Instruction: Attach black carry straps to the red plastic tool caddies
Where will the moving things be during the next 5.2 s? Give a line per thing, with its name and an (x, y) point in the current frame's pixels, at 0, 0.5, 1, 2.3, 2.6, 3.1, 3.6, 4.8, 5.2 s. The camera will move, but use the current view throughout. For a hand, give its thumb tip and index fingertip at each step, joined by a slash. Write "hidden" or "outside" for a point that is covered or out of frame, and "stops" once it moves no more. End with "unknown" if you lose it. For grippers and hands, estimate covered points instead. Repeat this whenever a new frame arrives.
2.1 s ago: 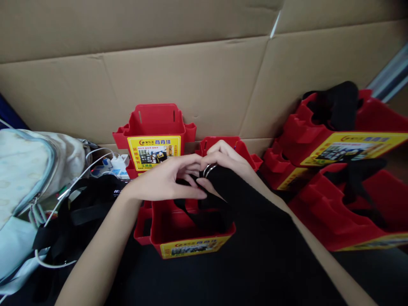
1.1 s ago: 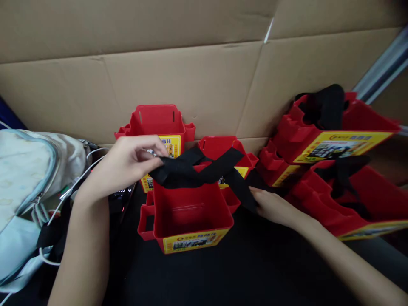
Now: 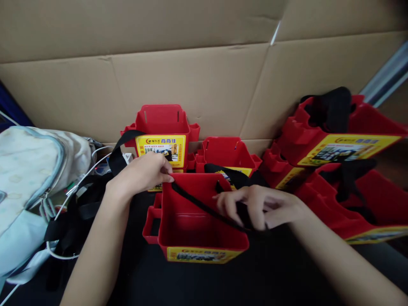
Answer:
red plastic tool caddy: (199, 221) (204, 225) (204, 219) (196, 221) (194, 218) (195, 222) (192, 222) (186, 224) (193, 222)
black carry strap: (204, 207) (221, 232) (214, 194) hidden (221, 213) (197, 201) (190, 200) (192, 195) (194, 187)
left hand: (172, 177)/(171, 179) (180, 175)/(182, 179) (172, 171)/(174, 174) (174, 173)/(175, 175) (176, 178)/(171, 179) (172, 179)/(173, 179) (172, 181)/(168, 182) (166, 181)/(165, 183) (171, 180)/(171, 183)
right hand: (263, 223)/(263, 232) (186, 195)/(183, 196) unknown

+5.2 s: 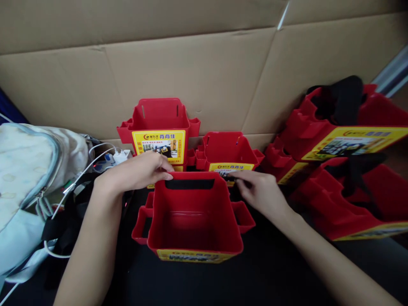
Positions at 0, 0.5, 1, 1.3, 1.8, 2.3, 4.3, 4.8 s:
red plastic tool caddy: (193, 221) (202, 220) (199, 228) (335, 111) (244, 126) (246, 133) stops
black carry strap: (194, 184) (264, 202) (242, 226) (242, 226) (242, 226) (242, 226) (98, 208) (84, 206)
red plastic tool caddy: (354, 201) (354, 201) (354, 201) (354, 201) (354, 201) (354, 201) hidden (243, 235)
left hand: (170, 178)/(170, 181) (178, 211)/(177, 193) (178, 262)/(176, 275) (291, 159)/(278, 164) (251, 132)/(248, 125) (258, 193)/(269, 160) (94, 191)/(98, 172) (126, 226)/(132, 202)
right hand: (240, 177)/(228, 173) (286, 226)/(270, 213) (292, 228)/(272, 219) (265, 244)/(250, 224) (263, 250)/(254, 220) (255, 243)/(245, 220) unknown

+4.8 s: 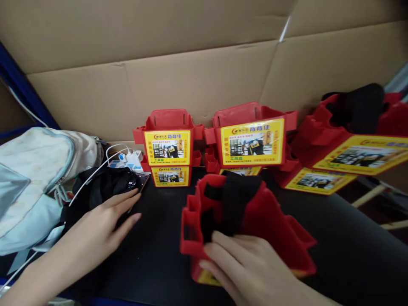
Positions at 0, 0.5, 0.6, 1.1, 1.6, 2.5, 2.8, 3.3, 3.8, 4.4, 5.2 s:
red plastic tool caddy: (245, 229) (211, 230) (214, 226) stops
black carry strap: (235, 197) (212, 197) (213, 195) (206, 196) (204, 174) (196, 164) (198, 170) (205, 176) (206, 181) (213, 194) (196, 182)
left hand: (136, 216)/(141, 197) (196, 237)/(216, 241) (203, 238)/(218, 240) (190, 191)/(211, 191) (201, 159)/(200, 153) (202, 150)/(197, 156) (197, 153)/(190, 159) (194, 183)/(194, 174) (210, 185)/(220, 170) (205, 200)/(216, 194) (191, 156)/(195, 150)
right hand: (209, 257)/(213, 266) (244, 222)/(239, 226) (243, 215)/(236, 223) (236, 196)/(215, 191) (206, 189)/(202, 179) (212, 181)/(210, 168) (214, 182)/(207, 172) (228, 168)/(227, 169) (216, 181)/(215, 181) (219, 193)/(219, 195) (208, 192)/(207, 192)

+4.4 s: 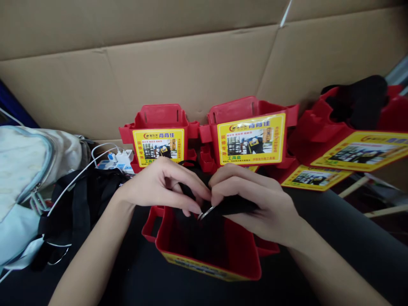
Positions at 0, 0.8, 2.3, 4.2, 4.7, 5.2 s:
red plastic tool caddy: (209, 238) (209, 238) (209, 238) (201, 223) (203, 230) (189, 235)
black carry strap: (207, 204) (188, 187) (132, 161) (277, 263) (222, 236) (181, 224)
left hand: (198, 210)/(211, 204) (182, 157)/(187, 150) (129, 157)/(115, 144) (166, 215)/(174, 196) (160, 218)/(174, 201) (142, 215)/(157, 197)
right hand: (214, 202)/(214, 205) (202, 198)/(200, 197) (292, 205)/(298, 209) outside (233, 191)/(217, 190) (257, 211)/(238, 187)

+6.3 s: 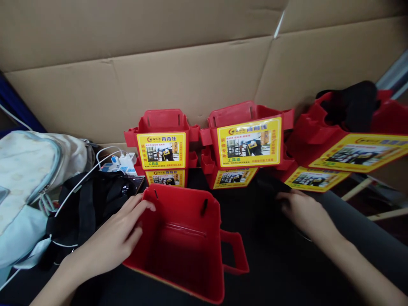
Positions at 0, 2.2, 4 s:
red plastic tool caddy: (247, 136) (244, 134) (241, 130)
red plastic tool caddy: (182, 242) (171, 197) (171, 197)
black carry strap: (271, 200) (86, 207) hidden
left hand: (136, 224)/(153, 205) (65, 195)/(68, 176) unknown
right hand: (284, 201)/(274, 198) (232, 169)/(238, 143) (236, 168)/(234, 149)

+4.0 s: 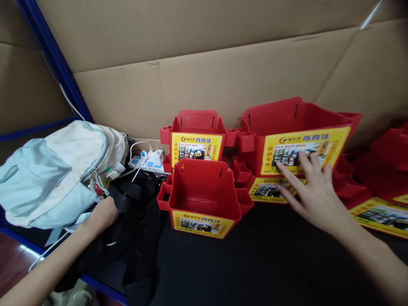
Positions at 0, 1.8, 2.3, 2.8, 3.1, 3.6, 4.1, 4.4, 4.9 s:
red plastic tool caddy: (296, 140) (305, 144) (335, 145) stops
red plastic tool caddy: (203, 200) (203, 200) (203, 200) (203, 200) (202, 197) (188, 195) (185, 197) stops
red plastic tool caddy: (389, 162) (389, 162) outside outside (401, 278) (326, 253) (317, 247) (364, 279) (350, 256)
black carry strap: outside outside outside outside outside outside (287, 204) (350, 204) (271, 170)
right hand: (278, 183)/(283, 162) (290, 210)/(277, 190) outside unknown

